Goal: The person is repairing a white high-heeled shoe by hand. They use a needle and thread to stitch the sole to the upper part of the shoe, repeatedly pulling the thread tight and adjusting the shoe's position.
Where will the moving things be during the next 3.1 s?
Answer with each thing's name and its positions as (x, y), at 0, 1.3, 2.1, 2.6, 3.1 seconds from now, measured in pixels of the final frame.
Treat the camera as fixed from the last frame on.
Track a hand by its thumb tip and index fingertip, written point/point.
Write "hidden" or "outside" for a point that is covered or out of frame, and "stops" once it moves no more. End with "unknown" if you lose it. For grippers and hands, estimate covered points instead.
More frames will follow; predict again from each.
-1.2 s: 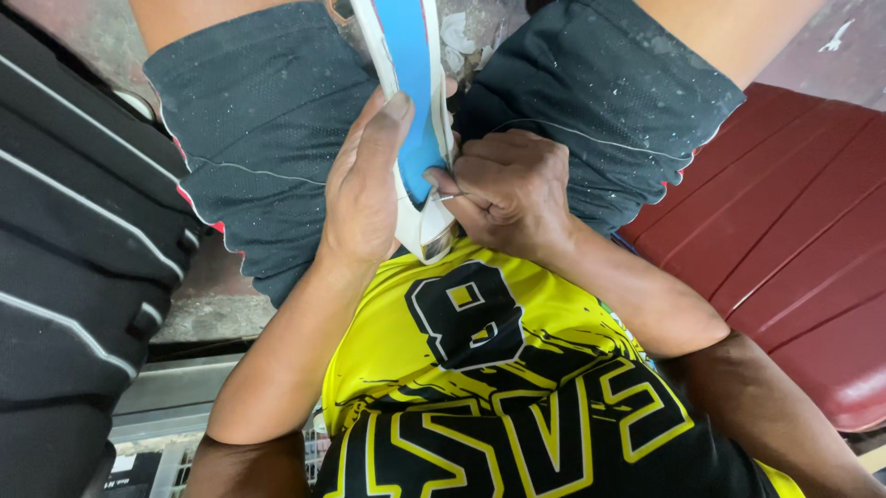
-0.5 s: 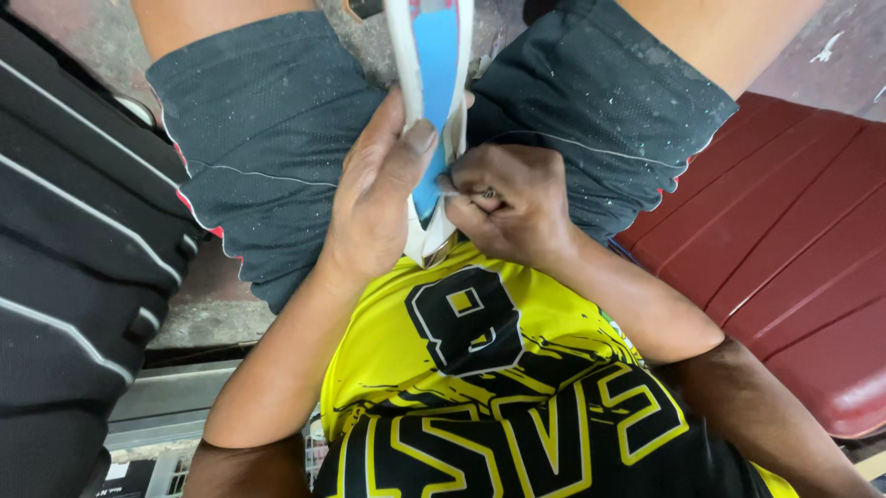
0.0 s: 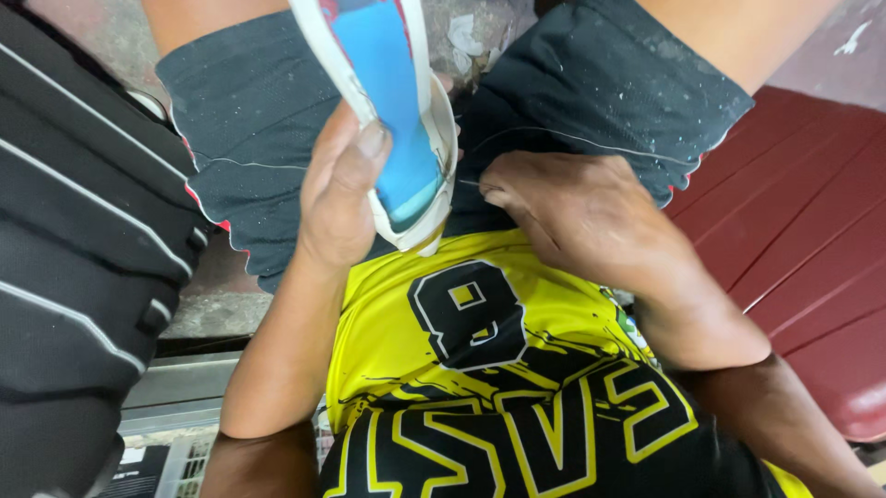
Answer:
white high-heeled shoe with blue insole: (390, 122) (355, 72) (344, 81) (321, 99) (316, 98)
stitching awl needle: (475, 184) (448, 113) (420, 102) (383, 114) (355, 99)
thin white thread: hidden (252, 91) (262, 120) (265, 145) (265, 152)
left hand: (378, 135)/(431, 94) (400, 137)/(397, 129) (400, 155)/(406, 153) (382, 177)/(386, 171) (390, 170)/(360, 203)
right hand: (501, 205)/(494, 185) (415, 120)/(425, 90) (395, 116)/(382, 65) (376, 136)/(360, 91) (364, 142)/(349, 98)

